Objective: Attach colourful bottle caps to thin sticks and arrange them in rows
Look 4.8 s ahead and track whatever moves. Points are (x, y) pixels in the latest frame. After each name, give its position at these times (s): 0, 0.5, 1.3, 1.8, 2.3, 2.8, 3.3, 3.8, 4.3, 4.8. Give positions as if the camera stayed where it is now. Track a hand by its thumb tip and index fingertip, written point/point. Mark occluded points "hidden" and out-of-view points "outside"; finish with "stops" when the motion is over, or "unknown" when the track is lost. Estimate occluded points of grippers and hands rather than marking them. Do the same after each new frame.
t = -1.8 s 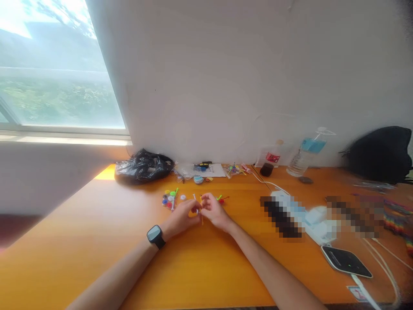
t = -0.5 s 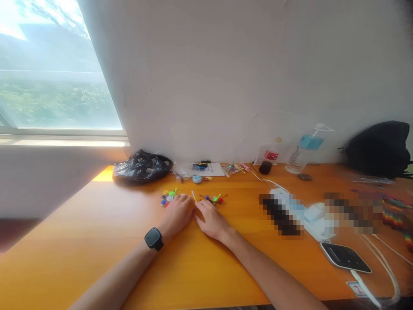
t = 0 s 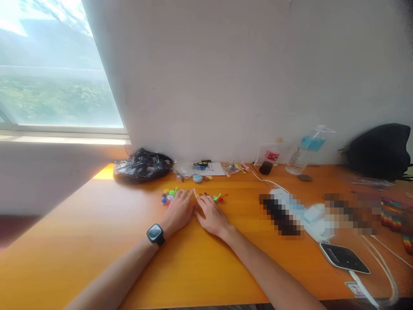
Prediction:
black stick: hidden (209, 195) (198, 204) (199, 206) (197, 206) (197, 198) stops
black cap: hidden (212, 197) (200, 203) (197, 206) (189, 208) hidden hidden hidden hidden hidden
blue stick: hidden (214, 187) (214, 187) (214, 187) (214, 187) (214, 187) (214, 186) (214, 185) (195, 188) (199, 199)
blue cap: hidden hidden (215, 189) (215, 189) (215, 189) hidden hidden hidden (196, 189) (195, 202)
right hand: (198, 210)/(194, 203) (213, 198)/(210, 198) (200, 203)/(199, 202) (197, 209)/(196, 206) (200, 205)/(202, 204) (203, 203)/(201, 193) (206, 200)/(205, 193) (211, 197)/(209, 191) (208, 190)/(199, 189) (200, 200)/(196, 200)

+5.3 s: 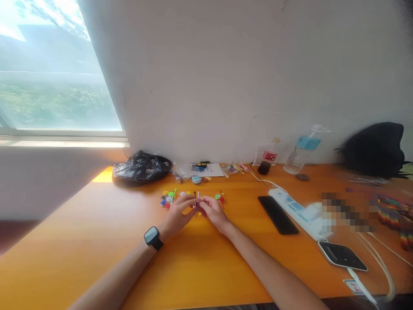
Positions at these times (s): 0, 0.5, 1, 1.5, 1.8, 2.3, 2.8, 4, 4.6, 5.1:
blue stick: (198, 205) (203, 214) (206, 216) (204, 214) (204, 214) (203, 214) (204, 194) (202, 203) stops
blue cap: (196, 205) (202, 211) (207, 219) (204, 215) (204, 215) (202, 214) hidden (189, 199) hidden hidden
red stick: (222, 197) (222, 197) (222, 197) (222, 197) (222, 197) (222, 197) hidden (221, 199) (221, 189) (199, 203)
red cap: (221, 200) (221, 200) (221, 200) (221, 200) (221, 200) (221, 200) hidden (221, 200) (223, 191) (197, 204)
left hand: (196, 207)/(201, 201) (199, 212)/(206, 207) (200, 212)/(203, 211) (200, 209)/(203, 211) (200, 209)/(203, 210) (201, 208)/(203, 211) (194, 203)/(195, 203) (187, 199)/(191, 199) (195, 205)/(199, 204) (198, 207)/(204, 202)
right hand: (197, 201)/(197, 206) (203, 208)/(203, 214) (199, 205)/(202, 216) (199, 201)/(201, 212) (199, 201)/(201, 212) unknown

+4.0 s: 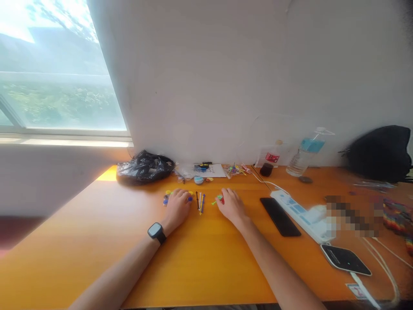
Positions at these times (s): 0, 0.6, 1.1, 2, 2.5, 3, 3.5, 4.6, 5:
red stick: (222, 200) (222, 189) (201, 203) (204, 204) (205, 204) (205, 204) (205, 204) hidden hidden
red cap: (222, 201) (224, 192) (199, 204) (189, 200) (180, 202) stops
green stick: (215, 201) (215, 201) (215, 201) (215, 201) (215, 201) (215, 195) (215, 196) (201, 203) (199, 205)
green cap: (219, 197) (219, 197) (219, 197) (219, 197) (219, 197) (213, 196) (213, 195) (201, 204) (200, 207)
left hand: (189, 199)/(192, 199) (197, 205)/(200, 204) (200, 207)/(205, 202) (191, 201)/(191, 201) (181, 204)/(186, 205) (180, 205)/(188, 204) (182, 204)/(189, 202) (200, 207)/(206, 200) (201, 210)/(206, 203)
right hand: (218, 196)/(220, 196) (222, 192)/(219, 193) (199, 204)/(197, 204) (201, 203)/(202, 199) (220, 195)/(222, 196) (214, 200)/(215, 197) (212, 198)/(210, 189) (201, 205)/(197, 203) (201, 208)/(200, 206)

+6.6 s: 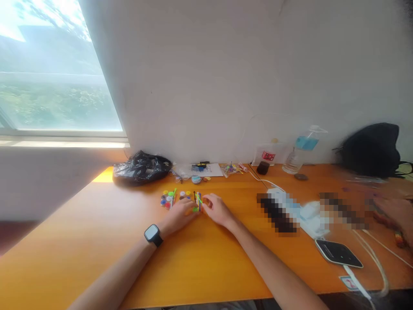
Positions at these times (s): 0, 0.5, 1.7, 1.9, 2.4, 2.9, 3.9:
green cap: (196, 209) hidden hidden hidden hidden hidden (186, 204)
left hand: (199, 211)/(199, 211) (192, 203)/(191, 201) (189, 201)/(188, 202) (190, 202)/(189, 202) (194, 206)/(196, 194) (194, 207)/(197, 195) (176, 188)/(176, 196)
right hand: (203, 204)/(201, 201) (195, 213)/(191, 202) (194, 217)/(190, 202) (194, 217)/(190, 202) (193, 216)/(191, 199) (193, 215)/(194, 196) (186, 216)/(192, 197)

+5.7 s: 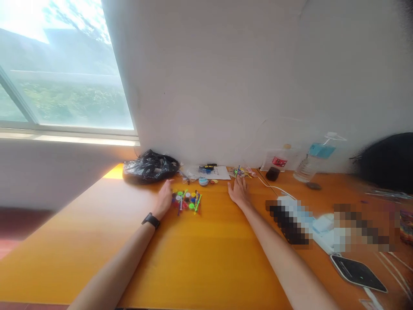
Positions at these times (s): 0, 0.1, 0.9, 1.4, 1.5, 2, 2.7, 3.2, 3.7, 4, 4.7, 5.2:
clear plastic bag: (237, 173) (235, 174) (220, 200) (221, 203) (223, 205) (231, 201) (217, 177) (190, 173) stops
bunch of colourful sticks with caps: hidden hidden hidden hidden hidden (229, 211) (226, 215) (223, 212) (240, 217) (246, 212) stops
blue stick: hidden hidden hidden hidden hidden hidden hidden hidden hidden (230, 194) (213, 205) (216, 209)
left hand: (168, 182)/(174, 181) (164, 180)/(170, 179) (219, 201)/(212, 197) (217, 185)/(211, 201) (222, 188)/(213, 202) (231, 186)/(227, 194) (217, 171)/(214, 169) (190, 174)/(185, 168) (213, 214)/(218, 215) (211, 209)/(214, 205) (213, 209)/(214, 209) (214, 214)/(220, 211)
right hand: (229, 182)/(234, 178) (233, 179)/(235, 172) (226, 193)/(224, 198) (231, 191)/(227, 198) (232, 191)/(228, 198) (240, 188)/(229, 198) (234, 191)/(230, 200) (218, 209)/(216, 199) (230, 203)/(228, 207) (231, 196)/(229, 197) (213, 206)/(212, 207) (214, 211)/(215, 211)

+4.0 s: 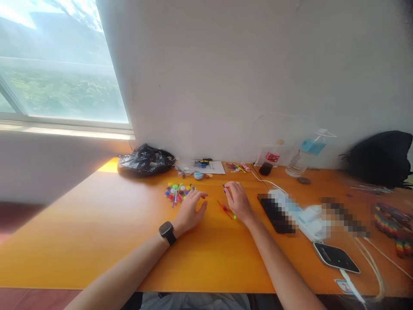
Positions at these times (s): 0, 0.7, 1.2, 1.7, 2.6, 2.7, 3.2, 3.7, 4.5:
blue stick: (225, 188) (207, 198) (211, 202) (211, 207) (209, 200) (209, 199) (205, 193) stops
blue cap: hidden (210, 206) (209, 203) (210, 208) (205, 202) (205, 202) (203, 196) (200, 191) (199, 189)
left hand: (205, 202)/(209, 198) (208, 201)/(209, 202) (208, 206)/(214, 204) (209, 212)/(215, 211) (204, 201)/(209, 202) (204, 201)/(210, 202) (206, 210)/(210, 212) (206, 206)/(209, 207) (201, 204)/(202, 204)
right hand: (226, 189)/(223, 191) (207, 199)/(206, 200) (208, 203)/(209, 204) (210, 206)/(213, 206) (212, 204)/(208, 200) (210, 204)/(208, 204) (212, 207)/(204, 203) (210, 208)/(207, 208) (207, 208)/(204, 210)

